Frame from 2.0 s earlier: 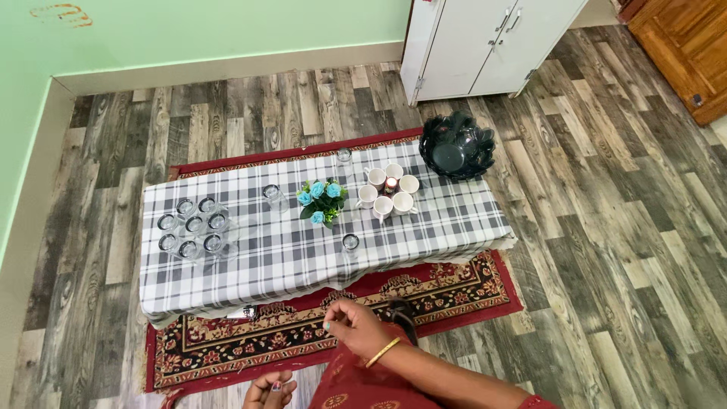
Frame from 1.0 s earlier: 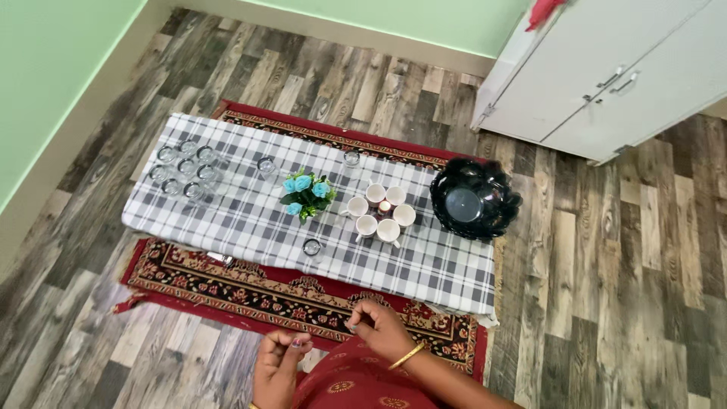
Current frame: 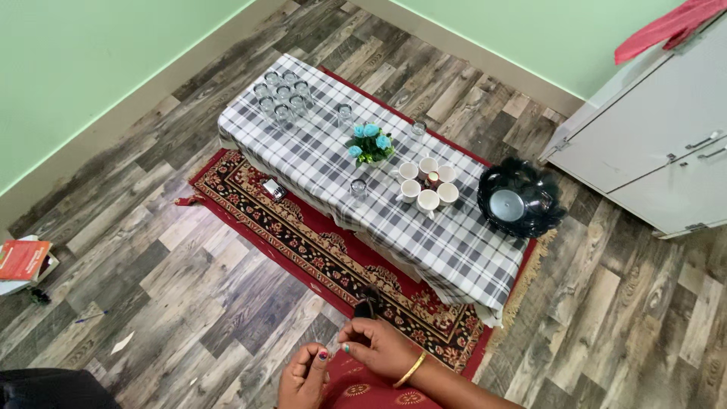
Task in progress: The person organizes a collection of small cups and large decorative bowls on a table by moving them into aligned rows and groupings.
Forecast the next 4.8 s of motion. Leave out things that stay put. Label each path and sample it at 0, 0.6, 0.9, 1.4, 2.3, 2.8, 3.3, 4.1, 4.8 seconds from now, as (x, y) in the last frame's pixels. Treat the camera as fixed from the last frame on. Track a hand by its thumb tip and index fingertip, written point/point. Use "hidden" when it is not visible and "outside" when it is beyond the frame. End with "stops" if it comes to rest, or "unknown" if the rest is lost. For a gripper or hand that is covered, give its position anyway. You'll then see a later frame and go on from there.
smoky translucent flower-shaped bowl: (517, 200) (517, 200) (517, 200) (517, 200) (517, 200) (517, 200) (517, 200) (517, 200) (501, 180)
left hand: (324, 354)/(328, 354) (349, 367)/(352, 370) (410, 352)/(411, 354) (467, 321)/(466, 319) (556, 275)/(561, 271) (565, 254)/(566, 251) (554, 215)/(551, 212) (568, 207)/(558, 203) (568, 212)/(557, 208)
right hand: (346, 347)/(344, 342) (401, 396)/(398, 390) (465, 389)/(460, 383) (561, 343)/(555, 341) (577, 286)/(575, 281) (583, 269)/(576, 265) (565, 211)/(560, 209) (537, 215)/(519, 205) (537, 207)/(529, 211)

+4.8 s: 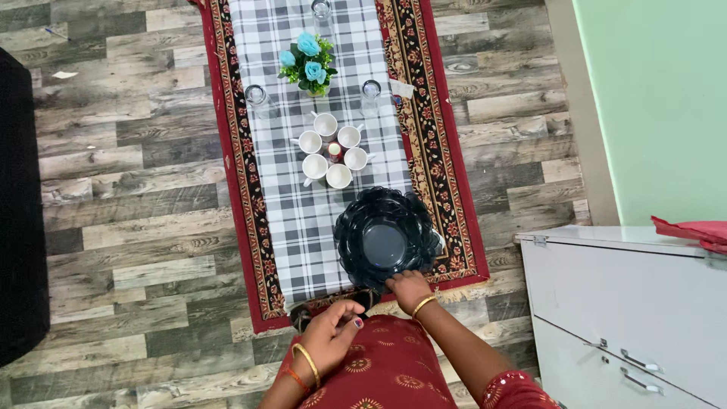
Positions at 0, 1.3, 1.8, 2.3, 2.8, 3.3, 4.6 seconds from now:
smoky translucent flower-shaped bowl: (385, 240) (304, 305) (319, 304) (359, 302) (391, 276) (323, 272) (301, 239)
left hand: (358, 324)/(360, 311) (278, 333)/(274, 292) (284, 321)/(283, 295) (317, 313)/(301, 275) (348, 288)/(341, 272) (306, 316)/(284, 291) (280, 277)/(271, 257)
right hand: (398, 291)/(392, 287) (374, 388)/(363, 382) (392, 330)/(405, 308) (427, 323)/(440, 309) (459, 290)/(461, 286) (389, 273)/(390, 232) (352, 271)/(361, 247)

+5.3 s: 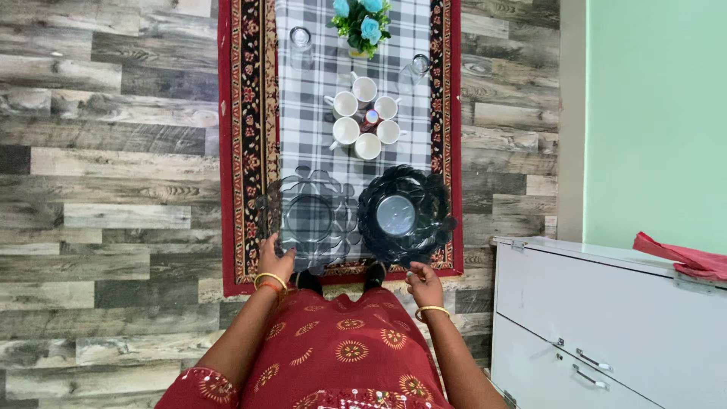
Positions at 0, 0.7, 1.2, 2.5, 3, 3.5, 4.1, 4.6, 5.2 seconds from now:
dark translucent flower-shaped bowl: (403, 215) (391, 220) (394, 221) (385, 272) (339, 255) (301, 269) (285, 228) (281, 226) (290, 214)
left hand: (292, 249)/(273, 234) (320, 271)/(315, 261) (340, 285)/(333, 277) (321, 272)/(320, 261) (249, 245)/(254, 230) (250, 249)/(246, 240) (253, 223)/(237, 210) (250, 227)/(235, 211) (267, 255)/(250, 238)
right hand: (409, 274)/(409, 263) (431, 236)/(439, 232) (440, 228)/(441, 225) (475, 268)/(468, 261) (420, 281)/(425, 261) (362, 276)/(366, 261) (335, 250)/(348, 236) (320, 255)/(347, 238) (385, 264)/(389, 253)

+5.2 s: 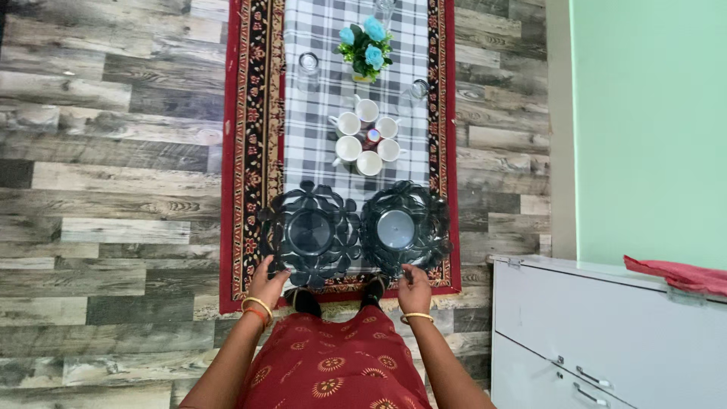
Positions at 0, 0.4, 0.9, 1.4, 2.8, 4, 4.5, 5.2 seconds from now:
dark translucent flower-shaped bowl: (402, 227) (402, 227) (396, 230) (418, 232) (317, 253) (307, 234) stops
left hand: (289, 271)/(272, 255) (311, 274)/(307, 261) (323, 283)/(318, 271) (338, 276)/(334, 266) (270, 277)/(275, 272) (279, 276)/(257, 260) (299, 288)/(281, 274) (359, 289)/(349, 277)
right hand: (401, 277)/(404, 266) (441, 259)/(445, 255) (436, 245)/(444, 247) (466, 236)/(470, 241) (373, 273)/(373, 259) (354, 280)/(358, 256) (375, 282)/(372, 262) (433, 252)/(436, 244)

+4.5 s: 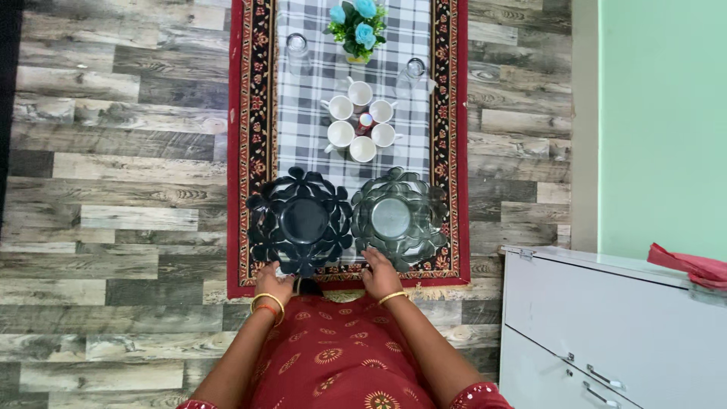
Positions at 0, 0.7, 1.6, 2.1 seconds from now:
left hand: (292, 276)/(275, 261) (347, 279)/(339, 266) (343, 284)/(333, 274) (346, 285)/(337, 274)
right hand: (367, 272)/(365, 252) (432, 242)/(436, 233) (437, 226)/(438, 223) (441, 226)/(438, 220)

